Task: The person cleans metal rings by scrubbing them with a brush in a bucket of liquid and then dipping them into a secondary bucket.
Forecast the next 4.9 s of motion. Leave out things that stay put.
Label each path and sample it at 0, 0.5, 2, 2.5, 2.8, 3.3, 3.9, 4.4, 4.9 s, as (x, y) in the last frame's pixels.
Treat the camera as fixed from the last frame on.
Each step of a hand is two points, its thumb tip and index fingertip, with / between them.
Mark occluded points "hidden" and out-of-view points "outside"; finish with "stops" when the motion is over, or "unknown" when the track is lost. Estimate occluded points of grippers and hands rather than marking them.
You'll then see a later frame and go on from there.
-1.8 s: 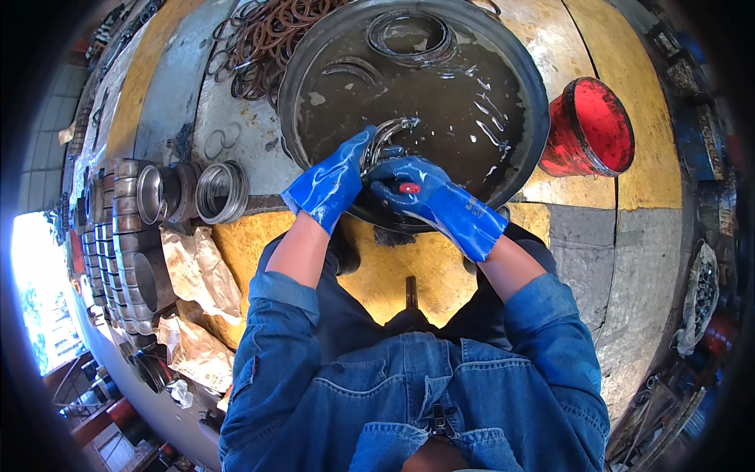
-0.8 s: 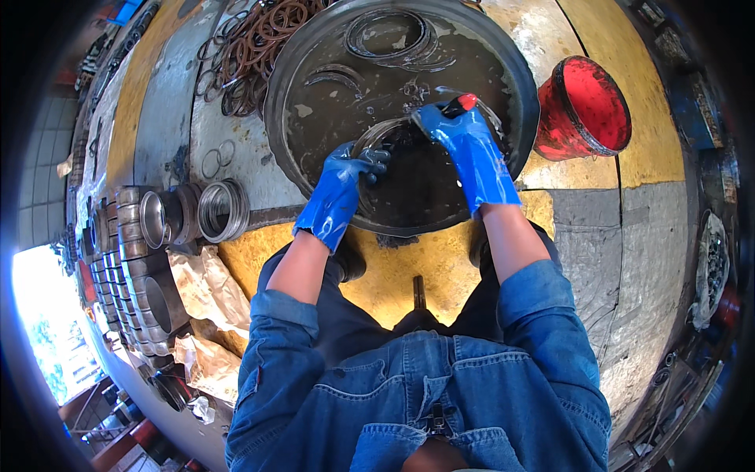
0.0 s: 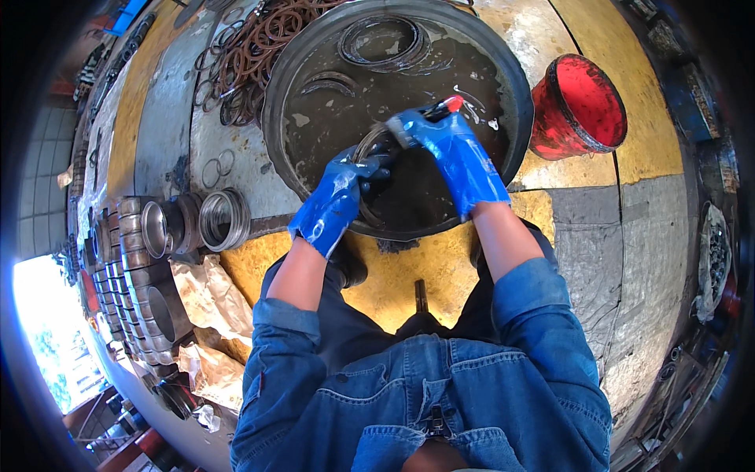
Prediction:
bundle of thin metal rings: (373, 144) (372, 122) (389, 129) (368, 141) (367, 143) (361, 146) (389, 112) (349, 151) (348, 159)
scrub brush with red and black handle: (425, 117) (477, 113) (467, 111) (433, 105) (419, 111) (405, 114) (475, 106) (388, 128) (381, 134)
left hand: (376, 159)/(381, 149) (371, 144)/(388, 146) (378, 145)/(389, 146) (354, 160)/(366, 158) (357, 170)/(361, 162) (359, 171)/(360, 155) (392, 152)/(402, 148) (353, 162)/(358, 152) (356, 165)/(356, 151)
right hand: (410, 121)/(418, 122) (462, 112)/(465, 117) (450, 112)/(459, 116) (410, 114)/(407, 115) (394, 121)/(401, 125) (386, 122)/(391, 125) (460, 102)/(464, 108) (368, 137)/(371, 135) (362, 139)/(362, 137)

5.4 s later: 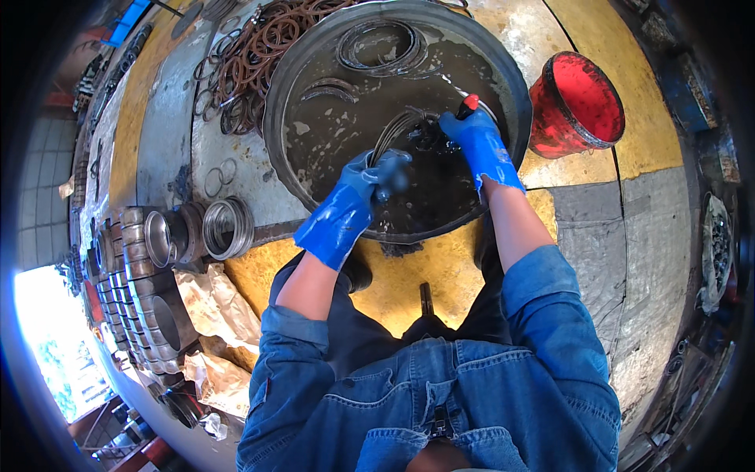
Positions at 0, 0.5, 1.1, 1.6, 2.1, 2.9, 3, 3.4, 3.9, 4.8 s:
bundle of thin metal rings: (392, 130) (354, 151) (346, 154) (376, 138) (369, 145) (351, 160) (364, 149) (384, 135) (361, 143) (368, 141)
scrub brush with red and black handle: (460, 116) (411, 117) (382, 127) (449, 116) (450, 106) (383, 130) (410, 114) (460, 110) (421, 111) (431, 112)
left hand: (388, 164)/(397, 160) (351, 166)/(357, 164) (348, 165)/(355, 161) (375, 160)/(383, 160) (356, 161)/(370, 165) (357, 172)/(357, 159) (361, 173)/(363, 162) (385, 160)/(393, 158) (355, 165)/(364, 161) (362, 166)/(365, 157)
right hand: (443, 117)/(452, 120) (388, 126)/(388, 126) (365, 138)/(366, 134) (436, 121)/(445, 123) (433, 112)/(437, 116) (366, 139)/(369, 140) (388, 122)/(391, 127) (445, 111)/(453, 120) (401, 119)/(400, 123) (410, 111)/(419, 114)

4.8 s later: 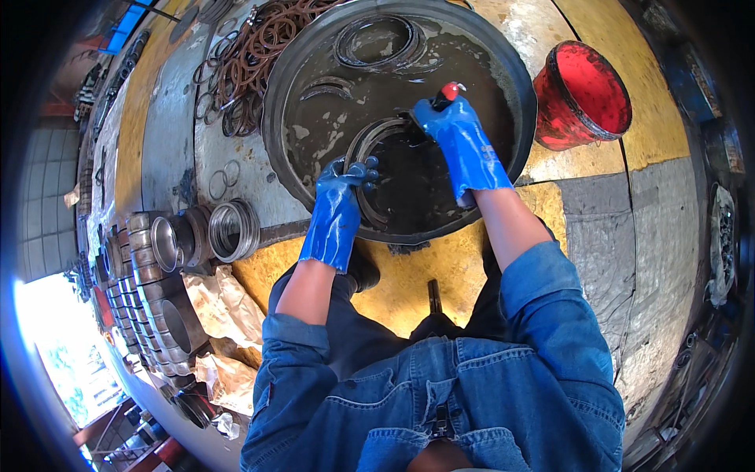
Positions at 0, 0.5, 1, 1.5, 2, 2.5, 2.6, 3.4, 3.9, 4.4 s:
bundle of thin metal rings: (369, 138) (368, 140) (385, 113) (354, 152) (354, 153) (379, 119) (378, 110) (366, 142) (371, 137) (379, 122)
scrub brush with red and black handle: (434, 106) (433, 112) (486, 97) (397, 120) (398, 118) (468, 98) (481, 98) (437, 106) (446, 111) (484, 99)
left hand: (365, 165)/(367, 155) (361, 166)/(363, 157) (391, 162)/(398, 154) (357, 162)/(363, 160) (356, 165)/(356, 158) (380, 156)/(388, 154) (384, 157)/(391, 152) (362, 168)/(366, 161) (369, 165)/(373, 159) (388, 155)/(396, 153)
right hand: (412, 106)/(422, 109) (416, 114)/(425, 121) (471, 94)/(473, 103) (376, 128)/(379, 133) (372, 131)/(377, 136) (456, 98)/(461, 105) (467, 96)/(472, 102) (415, 108)/(421, 121) (431, 114)/(441, 122) (471, 97)/(478, 107)

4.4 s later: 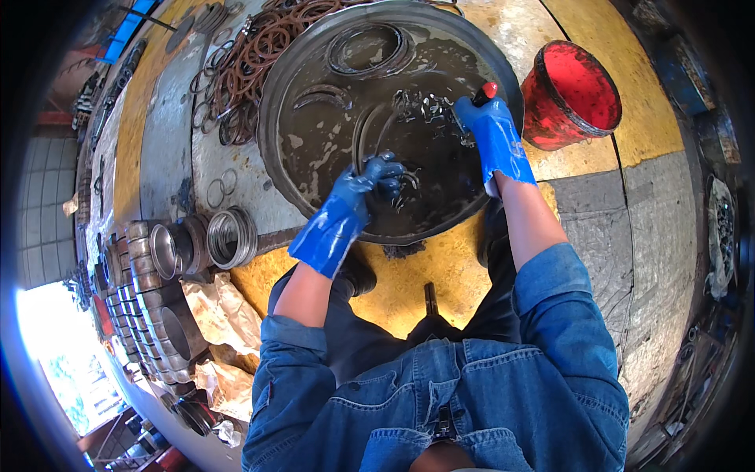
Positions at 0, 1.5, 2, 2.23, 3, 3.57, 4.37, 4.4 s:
bundle of thin metal rings: (372, 126) (376, 101) (351, 163) (366, 147) (384, 139) (360, 148) (363, 144) (365, 143)
scrub brush with red and black handle: (474, 101) (475, 100) (393, 121) (421, 110) (458, 106) (423, 107) (420, 113) (429, 113)
left hand: (381, 158)/(389, 156) (374, 155)/(382, 148) (357, 170)/(362, 163) (354, 170)/(357, 165) (376, 164)/(384, 165) (357, 168)/(363, 165) stops
right hand: (462, 100)/(469, 109) (459, 98)/(463, 112) (382, 127)/(378, 128) (396, 119)/(400, 129) (444, 111)/(450, 119) (406, 110)/(397, 111) (399, 121)/(403, 127) (407, 120)/(413, 126)

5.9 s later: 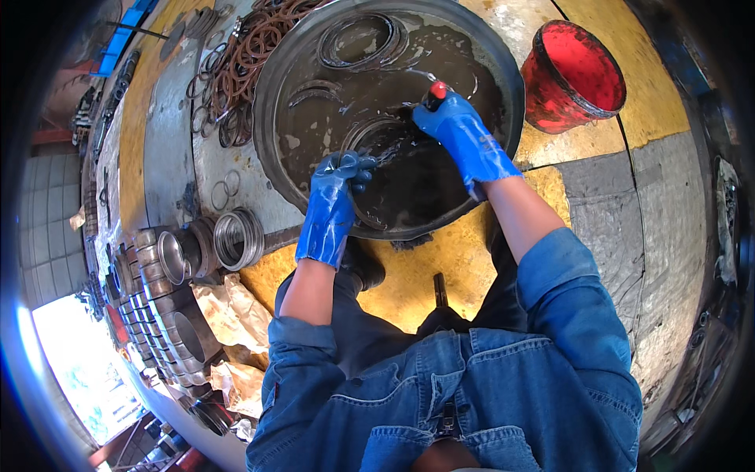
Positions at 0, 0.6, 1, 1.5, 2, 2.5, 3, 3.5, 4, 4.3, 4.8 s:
bundle of thin metal rings: (369, 136) (376, 98) (383, 87) (413, 103) (400, 114) (365, 140) (361, 146) (357, 145) (350, 159) (355, 154) (383, 125)
scrub brush with red and black handle: (431, 101) (412, 121) (403, 143) (485, 76) (404, 148) (407, 150) (405, 111) (402, 111) (383, 131) (390, 197) (430, 130)
left hand: (356, 157)/(361, 153) (358, 133)/(366, 123) (361, 127)/(370, 115) (396, 120)/(390, 116) (365, 148)/(384, 125) (344, 146)/(364, 153) (357, 164)/(363, 159) (361, 168)/(361, 153) (342, 154)/(360, 156) (339, 151)/(358, 152) (364, 145)/(384, 149)
right hand: (414, 109)/(425, 107) (401, 128)/(402, 120) (389, 162)/(391, 165) (475, 75)/(481, 86) (400, 165)/(403, 161) (401, 162)/(411, 156) (387, 123)/(394, 125) (380, 122)/(387, 124) (360, 137)/(359, 135) (363, 205)/(355, 193) (425, 143)/(432, 137)

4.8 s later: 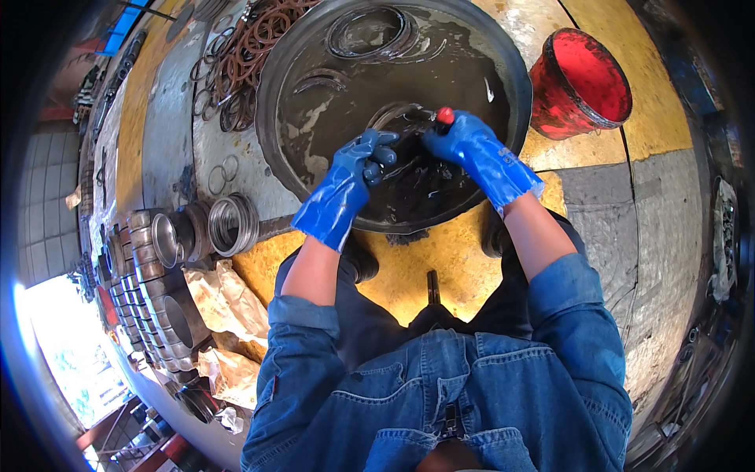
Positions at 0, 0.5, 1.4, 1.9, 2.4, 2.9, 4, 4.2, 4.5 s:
bundle of thin metal rings: (389, 118) (366, 173) (369, 129) (369, 127) (371, 111) (347, 140) (383, 100) (372, 112) (349, 143)
scrub brush with red and black handle: (436, 126) (405, 113) (435, 99) (442, 105) (481, 92) (386, 113) (477, 90) (483, 93) (393, 109)
left hand: (369, 136)/(389, 141) (360, 154)/(373, 152) (359, 166)/(362, 148) (363, 158)/(364, 144) (380, 154)/(388, 145) (358, 162)/(360, 149) (386, 144)/(395, 138) (381, 149)/(392, 145) (358, 154)/(363, 149)
right hand: (430, 139)/(438, 134) (390, 121)/(390, 123) (403, 106)/(410, 114) (427, 106)/(436, 113) (464, 89)/(470, 98) (369, 123)/(369, 123) (460, 90)/(465, 99) (469, 90)/(473, 96) (377, 117)/(373, 114)

